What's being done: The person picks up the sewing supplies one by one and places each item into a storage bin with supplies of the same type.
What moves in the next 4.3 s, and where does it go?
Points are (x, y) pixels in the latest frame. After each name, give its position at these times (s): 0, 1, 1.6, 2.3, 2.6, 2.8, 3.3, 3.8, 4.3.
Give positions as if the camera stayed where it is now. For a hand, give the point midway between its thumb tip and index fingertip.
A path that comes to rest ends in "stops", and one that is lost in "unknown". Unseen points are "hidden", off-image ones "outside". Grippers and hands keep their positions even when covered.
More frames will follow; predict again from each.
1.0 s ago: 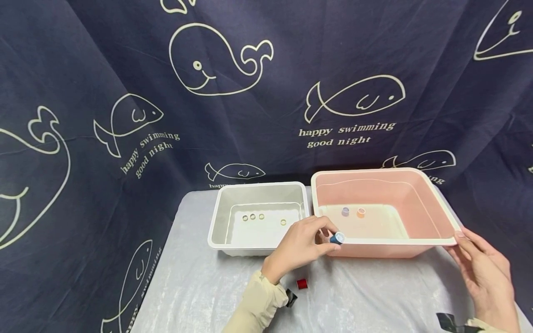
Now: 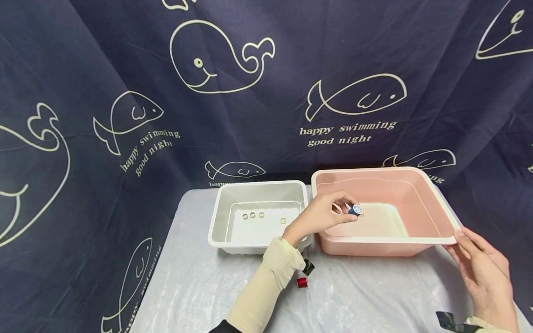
dark blue thread spool: (355, 210) (378, 191) (382, 183) (383, 186) (386, 190) (388, 192) (383, 201) (380, 206) (379, 211)
left hand: (364, 214) (384, 193) (390, 186) (391, 188) (394, 192) (396, 195) (391, 203) (386, 208) (383, 215)

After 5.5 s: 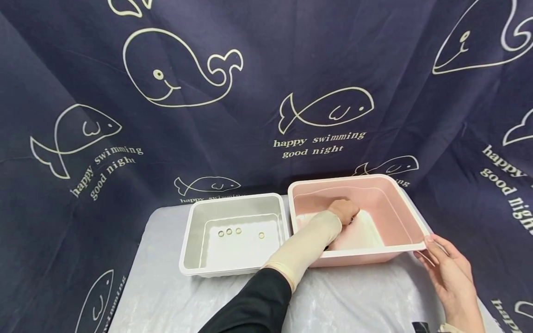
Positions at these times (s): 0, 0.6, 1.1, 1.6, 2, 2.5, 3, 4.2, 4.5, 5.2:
left hand: (355, 220) (355, 220) (356, 216) (365, 214) (372, 210) (376, 207) (376, 212) (361, 237) (357, 248) (337, 268)

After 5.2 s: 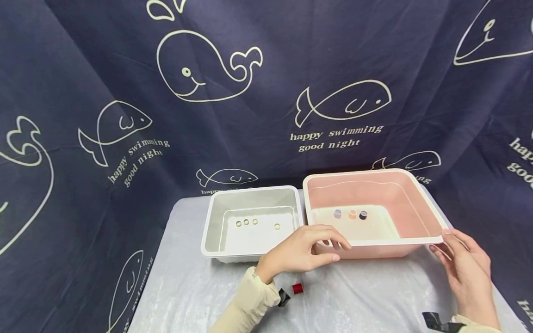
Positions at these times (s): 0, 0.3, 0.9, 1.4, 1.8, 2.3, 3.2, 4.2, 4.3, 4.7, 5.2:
red thread spool: (297, 288) (297, 288) (297, 288) (297, 288) (297, 288) (297, 288) (298, 288) (300, 288) (302, 288) (306, 287) (314, 286)
left hand: (350, 255) (344, 266) (333, 270) (329, 275) (323, 279) (318, 287) (308, 292) (307, 292) (307, 292) (313, 292) (323, 291)

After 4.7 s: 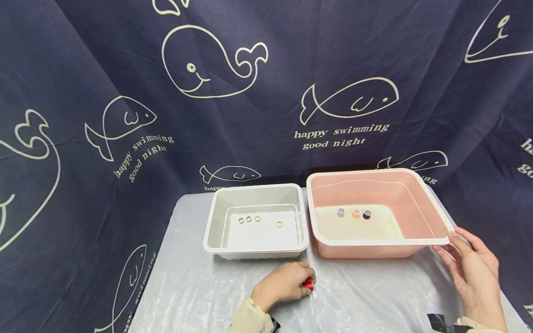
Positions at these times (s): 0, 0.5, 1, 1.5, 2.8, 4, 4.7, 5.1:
red thread spool: (308, 286) (316, 285) (328, 273) (337, 248) (362, 202) (377, 199) (377, 210) (376, 217)
left hand: (315, 291) (325, 290) (339, 277) (347, 252) (372, 205) (385, 203) (384, 216) (382, 221)

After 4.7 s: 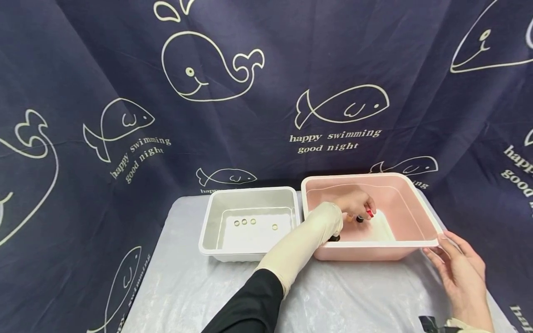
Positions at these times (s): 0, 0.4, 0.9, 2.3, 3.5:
red thread spool: (370, 213) (368, 220) (363, 225) (355, 233) (354, 232)
left hand: (376, 218) (374, 223) (368, 228) (360, 231) (365, 217)

